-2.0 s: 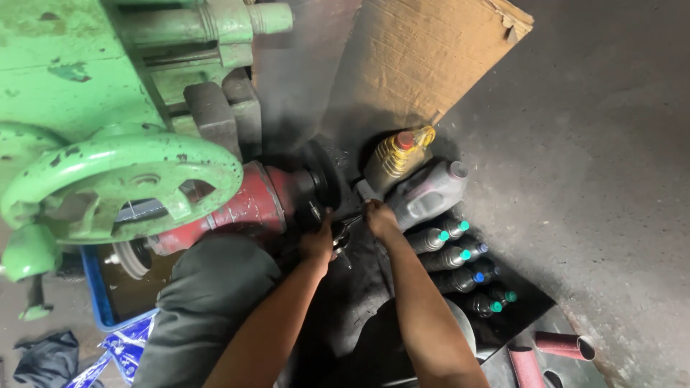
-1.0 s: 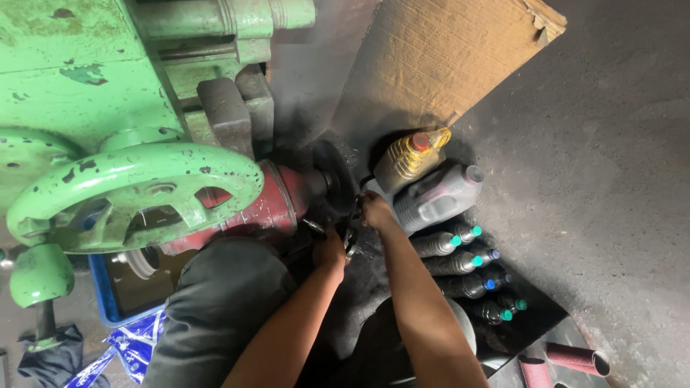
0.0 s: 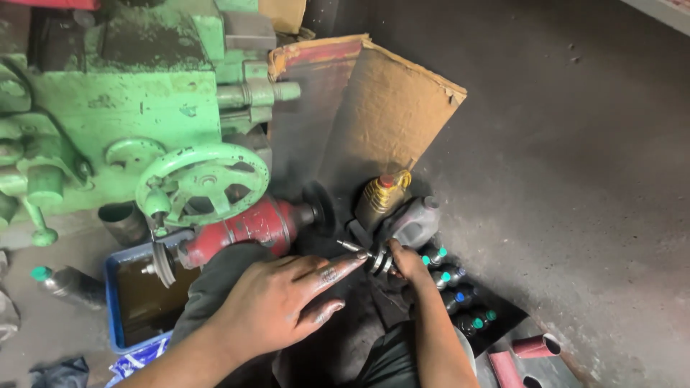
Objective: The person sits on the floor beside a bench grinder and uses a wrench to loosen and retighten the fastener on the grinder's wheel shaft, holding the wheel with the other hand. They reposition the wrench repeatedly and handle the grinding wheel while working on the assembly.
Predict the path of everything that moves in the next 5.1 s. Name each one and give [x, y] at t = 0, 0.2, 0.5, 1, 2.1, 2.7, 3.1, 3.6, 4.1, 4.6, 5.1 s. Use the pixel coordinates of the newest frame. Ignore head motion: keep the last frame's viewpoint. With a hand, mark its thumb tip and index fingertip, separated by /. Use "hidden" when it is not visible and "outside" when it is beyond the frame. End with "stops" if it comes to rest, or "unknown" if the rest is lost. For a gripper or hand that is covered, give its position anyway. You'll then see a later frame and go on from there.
metal crankshaft with round discs: [378, 260] [375, 262] [365, 251] [350, 255] [353, 240] [355, 241] [356, 244] [356, 241] [356, 232] [354, 231] [357, 237]
left hand: [339, 305]/[358, 255] [347, 288]/[367, 247] [352, 257]/[354, 226] [332, 257]/[333, 259] [339, 237]/[339, 238] [337, 237]/[338, 230] [339, 243]/[339, 236] [340, 239]/[340, 230] [338, 227]/[338, 221] [336, 232]/[335, 233] [343, 243]/[337, 238]
right hand: [390, 239]/[389, 261] [384, 239]/[392, 251] [370, 239]/[376, 245] [355, 232]/[363, 248] [365, 229]/[364, 234] [372, 235]/[369, 236] [373, 241]/[370, 242] [373, 236]/[370, 238] [372, 229]/[370, 229] [372, 226]/[370, 227] [373, 221]/[379, 234]

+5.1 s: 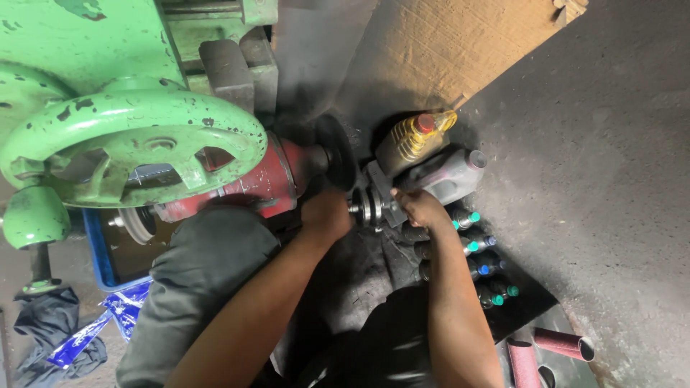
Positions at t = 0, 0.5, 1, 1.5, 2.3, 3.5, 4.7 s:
metal crankshaft with round discs: [368, 208] [368, 213] [366, 207] [366, 206] [366, 204] [369, 231] [365, 209]
left hand: [349, 215]/[341, 207] [351, 219]/[344, 209] [351, 218]/[344, 211] [350, 218]/[343, 210] [348, 217]/[346, 210] [346, 238]/[345, 228] [346, 221]/[340, 215]
right hand: [392, 189]/[398, 205] [392, 193]/[396, 205] [389, 189]/[394, 199] [388, 190]/[394, 195] [395, 198]/[392, 199] [393, 222]/[395, 224] [391, 194]/[392, 200]

